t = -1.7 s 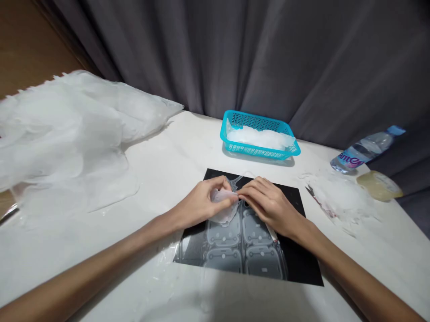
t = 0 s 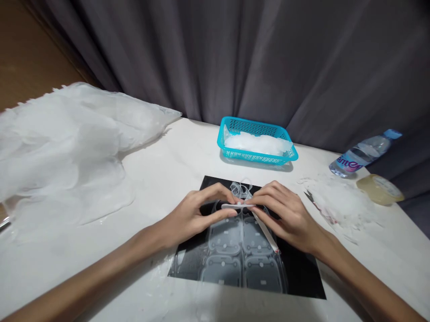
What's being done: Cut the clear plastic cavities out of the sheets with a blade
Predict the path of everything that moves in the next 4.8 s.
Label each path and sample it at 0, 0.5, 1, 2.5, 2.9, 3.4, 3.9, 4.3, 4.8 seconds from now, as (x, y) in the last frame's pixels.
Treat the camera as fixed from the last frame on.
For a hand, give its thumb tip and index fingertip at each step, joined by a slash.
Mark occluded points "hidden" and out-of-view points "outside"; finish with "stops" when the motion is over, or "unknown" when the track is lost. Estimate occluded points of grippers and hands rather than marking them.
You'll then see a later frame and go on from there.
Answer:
clear square plastic cavity: (238, 206) (238, 209) (238, 212) (232, 210) (238, 211) (239, 212) (239, 209) (238, 213) (242, 219)
left hand: (235, 212)/(237, 207) (230, 215)/(237, 211) (233, 220)/(235, 218) (227, 212)/(231, 209) (229, 214)/(237, 213) (232, 217)/(239, 213) (228, 213)/(237, 209) (228, 214)/(235, 214) (225, 215)/(236, 219)
right hand: (254, 210)/(247, 206) (255, 210)/(246, 208) (252, 210)/(245, 210) (248, 217)/(245, 212) (251, 214)/(245, 211) (248, 217)/(245, 212) (255, 211)/(251, 213) (258, 213)/(252, 215) (254, 213)/(244, 214)

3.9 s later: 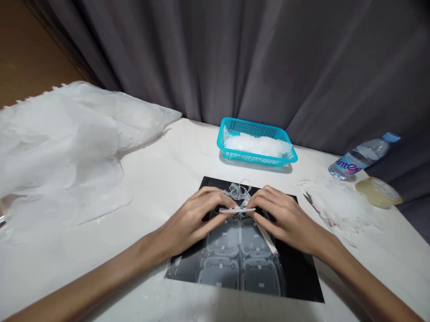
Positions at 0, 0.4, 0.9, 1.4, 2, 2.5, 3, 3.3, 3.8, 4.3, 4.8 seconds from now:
clear square plastic cavity: (237, 210) (237, 215) (240, 220) (242, 218) (241, 215) (234, 216) (240, 209) (241, 207) (237, 212) stops
left hand: (226, 214)/(236, 210) (226, 215)/(233, 216) (223, 217)/(235, 221) (229, 220)/(234, 222) (233, 222)/(233, 218) (231, 220)/(235, 218) (229, 213)/(232, 211) (227, 210)/(233, 208) (226, 211)/(234, 210) (225, 210)/(235, 209) (233, 216)/(236, 215)
right hand: (253, 212)/(250, 215) (256, 215)/(251, 217) (253, 214)/(243, 215) (248, 220)/(244, 224) (244, 225)/(247, 228) (246, 224)/(248, 227) (251, 212)/(248, 210) (249, 210)/(247, 211) (249, 212)/(244, 212) (249, 211)/(245, 209) (246, 212)/(237, 210)

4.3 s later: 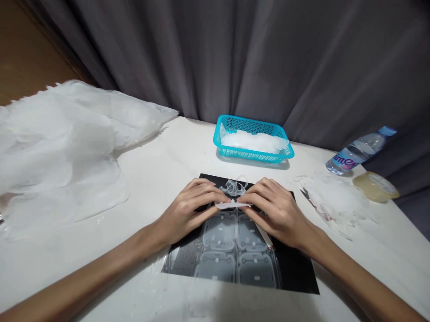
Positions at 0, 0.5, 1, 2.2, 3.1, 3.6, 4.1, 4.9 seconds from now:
left hand: (220, 206)/(230, 204) (228, 212)/(230, 210) (224, 213)/(226, 212) (223, 215)/(226, 213) (223, 208)/(226, 208) (224, 209)/(227, 208) (230, 219)/(233, 207) (228, 216)/(231, 195)
right hand: (244, 207)/(240, 205) (241, 208)/(233, 207) (243, 208)/(231, 206) (246, 209)/(234, 203) (245, 209)/(241, 209) (242, 210)/(236, 207) (245, 202)/(238, 199) (256, 182)/(256, 170)

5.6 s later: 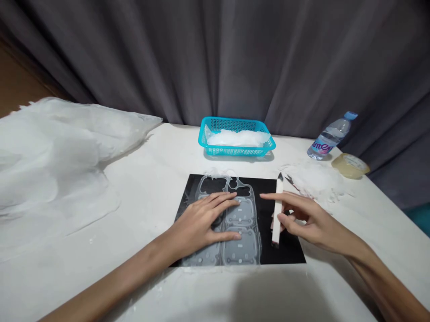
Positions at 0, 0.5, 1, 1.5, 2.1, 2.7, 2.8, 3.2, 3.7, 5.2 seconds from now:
white-handled craft blade: (277, 211) (288, 226) (281, 236) (277, 237) (276, 239) (276, 250) (279, 254) (274, 257) (279, 245) hidden
clear square plastic cavity: (240, 211) (240, 211) (240, 211) (240, 211) (240, 211) (240, 211) (240, 211) (240, 211) (235, 208) (223, 214)
left hand: (240, 239)/(239, 205) (237, 236)/(242, 213) (239, 242)/(242, 215) (241, 241)/(242, 215) (241, 241)/(242, 216) (243, 241)/(242, 216) (243, 241)/(241, 217) (243, 241)/(242, 216) (243, 239)/(237, 193) (239, 205)/(238, 209)
right hand: (277, 218)/(259, 198) (285, 233)/(253, 210) (254, 232)/(249, 227) (252, 235)/(247, 233) (251, 236)/(244, 233) (250, 235)/(244, 234) (252, 235)/(246, 235) (251, 238)/(244, 238) (251, 218)/(242, 210) (250, 212)/(240, 206)

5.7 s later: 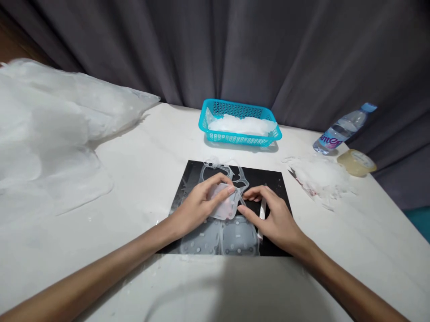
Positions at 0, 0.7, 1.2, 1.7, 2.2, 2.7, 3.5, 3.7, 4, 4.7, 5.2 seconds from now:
white-handled craft blade: (262, 215) (262, 215) (262, 215) (262, 215) (262, 215) (292, 221) (281, 224) (259, 217) (259, 219) (257, 224) (262, 229)
clear molded plastic sheet: (222, 221) (223, 221) (224, 228) (235, 215) (238, 209) (238, 209) (236, 213) stops
clear square plastic cavity: (224, 201) (222, 200) (221, 212) (214, 213) (215, 188) (217, 155) hidden hidden hidden hidden hidden
left hand: (236, 188)/(233, 192) (240, 199)/(231, 194) (236, 223)/(231, 210) (227, 217)/(224, 211) (227, 181)/(220, 182) (227, 155)/(226, 149) (224, 224)/(229, 192) stops
right hand: (242, 207)/(245, 198) (239, 206)/(239, 206) (253, 197)/(254, 201) (264, 186)/(265, 175) (269, 184)/(268, 178) (285, 201)/(275, 183) (257, 210)/(237, 199) (233, 213)/(228, 213) (234, 214)/(231, 214) (232, 219)/(229, 219) (236, 219)/(232, 219)

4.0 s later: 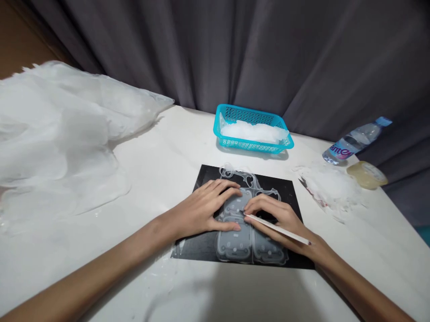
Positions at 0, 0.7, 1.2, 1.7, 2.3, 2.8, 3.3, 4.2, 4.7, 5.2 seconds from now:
white-handled craft blade: (277, 228) (275, 233) (280, 238) (279, 236) (274, 241) (271, 245) (299, 188) (287, 197) stops
clear molded plastic sheet: (252, 221) (252, 221) (252, 221) (252, 221) (252, 221) (252, 221) (252, 219) (254, 220) (252, 219) (258, 213)
clear square plastic cavity: (236, 202) (236, 202) (236, 202) (236, 202) (236, 202) (236, 202) (263, 182) (234, 200) (234, 210) (232, 188)
left hand: (240, 230)/(243, 197) (241, 231)/(244, 197) (241, 230)/(244, 197) (241, 231)/(245, 197) (241, 229)/(245, 197) (242, 229)/(247, 197) (242, 228)/(242, 174) (246, 203)/(240, 195) (238, 190)/(233, 195) (239, 180)/(228, 179)
right hand: (250, 221)/(248, 220) (248, 225)/(244, 225) (252, 225)/(248, 225) (251, 227)/(248, 225) (249, 224)/(247, 228) (247, 223)/(241, 215) (277, 174)/(271, 173) (289, 199)/(274, 179) (260, 207)/(255, 207) (265, 205)/(262, 189)

